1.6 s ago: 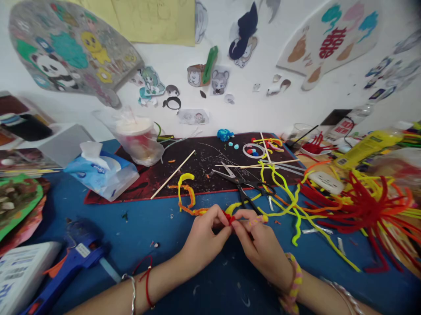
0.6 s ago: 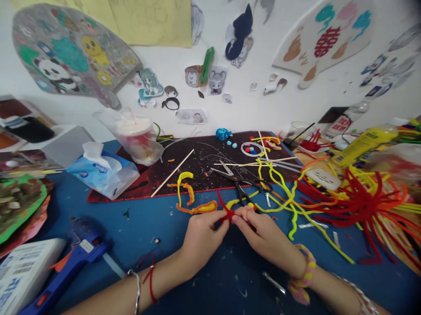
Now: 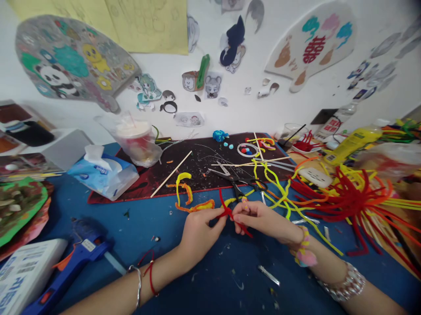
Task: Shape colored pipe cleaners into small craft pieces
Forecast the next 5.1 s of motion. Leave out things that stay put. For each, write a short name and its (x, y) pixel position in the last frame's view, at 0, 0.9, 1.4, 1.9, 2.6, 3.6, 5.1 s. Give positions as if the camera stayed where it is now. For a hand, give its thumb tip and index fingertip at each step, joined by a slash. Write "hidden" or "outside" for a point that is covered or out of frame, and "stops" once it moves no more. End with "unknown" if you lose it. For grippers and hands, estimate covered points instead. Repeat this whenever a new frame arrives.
red pipe cleaner piece: (228, 213) (234, 214) (234, 215) (236, 218) (233, 219) (232, 224) (228, 220)
left hand: (224, 216)/(229, 216) (230, 217)/(236, 214) (231, 219)/(231, 228) (232, 221)/(234, 232) (230, 218)/(228, 229) (231, 222)/(229, 228) (232, 215)/(232, 227)
right hand: (235, 217)/(235, 223) (235, 212)/(236, 215) (237, 212)/(242, 220) (241, 213)/(240, 214) (241, 216)/(243, 221) (235, 219)/(238, 225) (234, 215)/(230, 216)

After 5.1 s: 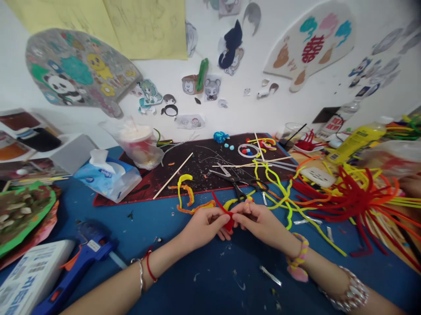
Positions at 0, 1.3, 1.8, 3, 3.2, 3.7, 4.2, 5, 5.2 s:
red pipe cleaner piece: (229, 220) (229, 219) (228, 222) (233, 236) (234, 239) (230, 230) (227, 222) (229, 235) (230, 238)
left hand: (232, 215)/(233, 228) (238, 234)/(232, 237) (239, 236)/(234, 238) (235, 232)/(237, 226) (237, 234)/(232, 230) (237, 222)/(233, 230) (229, 219)/(226, 231) (233, 233)/(223, 244) (234, 239)/(225, 248)
right hand: (235, 216)/(231, 217) (234, 222)/(236, 228) (234, 224)/(241, 231) (235, 224)/(240, 231) (234, 226)/(234, 229) (235, 220)/(235, 224) (235, 228)/(231, 220) (242, 237)/(224, 233) (241, 240)/(226, 239)

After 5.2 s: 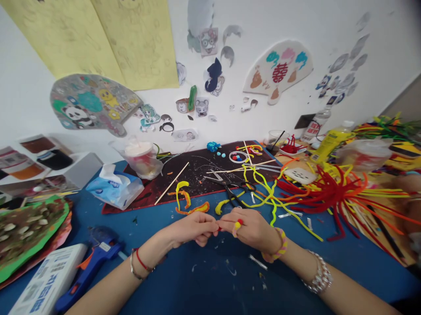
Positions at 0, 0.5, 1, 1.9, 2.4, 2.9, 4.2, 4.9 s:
red pipe cleaner piece: (219, 227) (218, 229) (221, 224) (217, 224) (221, 208) (221, 213) (224, 222) (221, 224)
left hand: (221, 227)/(215, 236) (216, 230)/(216, 239) (217, 227)/(214, 229) (219, 226)/(220, 231) (217, 210)/(218, 214) (220, 216)/(222, 213) (227, 231)/(228, 241) (220, 219)/(222, 223)
right hand: (228, 229)/(216, 229) (221, 231)/(220, 234) (223, 220)/(222, 225) (229, 226)/(223, 230) (231, 207)/(235, 192) (227, 213)/(225, 215) (225, 218)/(227, 223) (225, 216)/(224, 220)

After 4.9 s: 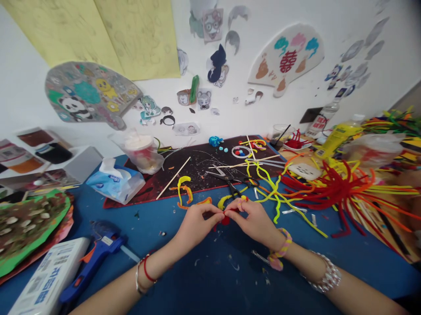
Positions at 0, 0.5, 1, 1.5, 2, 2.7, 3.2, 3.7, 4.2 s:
red pipe cleaner piece: (225, 220) (222, 215) (219, 212) (222, 210) (222, 213) (227, 213) (225, 211) (228, 218) (226, 215)
left hand: (224, 215)/(226, 219) (222, 210)/(224, 215) (219, 207)/(221, 210) (226, 216)/(227, 209) (226, 216)/(224, 203) (226, 212)/(233, 223) (232, 216)/(231, 226) (234, 221)/(236, 236) (237, 223)/(238, 236)
right hand: (229, 211)/(228, 216) (230, 208)/(223, 207) (226, 214)/(222, 215) (227, 210)/(225, 210) (225, 213)/(223, 209) (227, 206)/(228, 208) (227, 207)/(226, 208) (229, 210)/(228, 215) (225, 212)/(230, 226)

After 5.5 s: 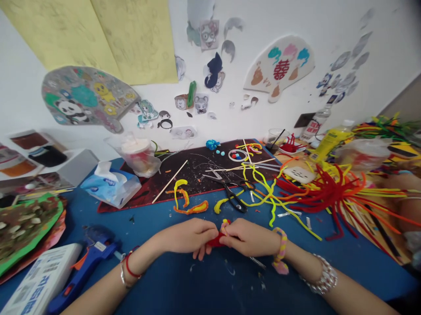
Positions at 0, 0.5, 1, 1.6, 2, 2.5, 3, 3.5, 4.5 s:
red pipe cleaner piece: (218, 239) (220, 231) (219, 223) (218, 222) (217, 216) (218, 220) (218, 226) (221, 218) (218, 220)
left hand: (219, 232)/(213, 249) (222, 235)/(215, 250) (222, 230)/(215, 243) (219, 224)/(220, 234) (214, 222)/(208, 225) (211, 225)/(207, 229) (220, 224)/(222, 236) (219, 224)/(221, 234) (221, 223)/(216, 239)
right hand: (221, 240)/(233, 248) (224, 233)/(230, 234) (224, 225)/(228, 227) (225, 224)/(214, 221) (228, 217)/(217, 214) (229, 217)/(218, 218) (227, 226)/(219, 230) (224, 220)/(220, 220) (224, 218)/(223, 220)

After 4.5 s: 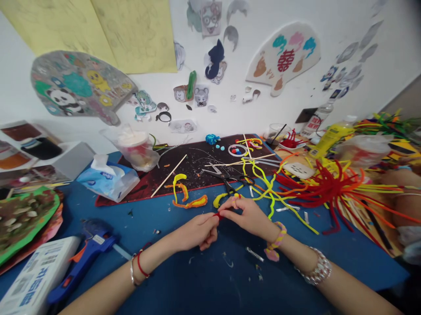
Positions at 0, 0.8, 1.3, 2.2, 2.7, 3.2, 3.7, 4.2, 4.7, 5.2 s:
red pipe cleaner piece: (218, 214) (216, 210) (221, 215) (220, 209) (222, 210) (221, 207) (223, 205) (221, 208) stops
left hand: (220, 217)/(215, 233) (213, 206)/(213, 220) (217, 215)/(208, 231) (215, 213)/(215, 222) (218, 209)/(216, 224) (215, 214)/(216, 219) (214, 213)/(214, 211) (215, 217)/(213, 222) (218, 212)/(214, 223) (217, 213)/(212, 227)
right hand: (223, 212)/(222, 215) (221, 214)/(218, 217) (221, 222)/(217, 214) (220, 214)/(217, 209) (222, 214)/(219, 209) (221, 214)/(217, 207) (222, 210)/(219, 207) (221, 216)/(220, 213) (220, 213)/(220, 213) (220, 214)/(231, 219)

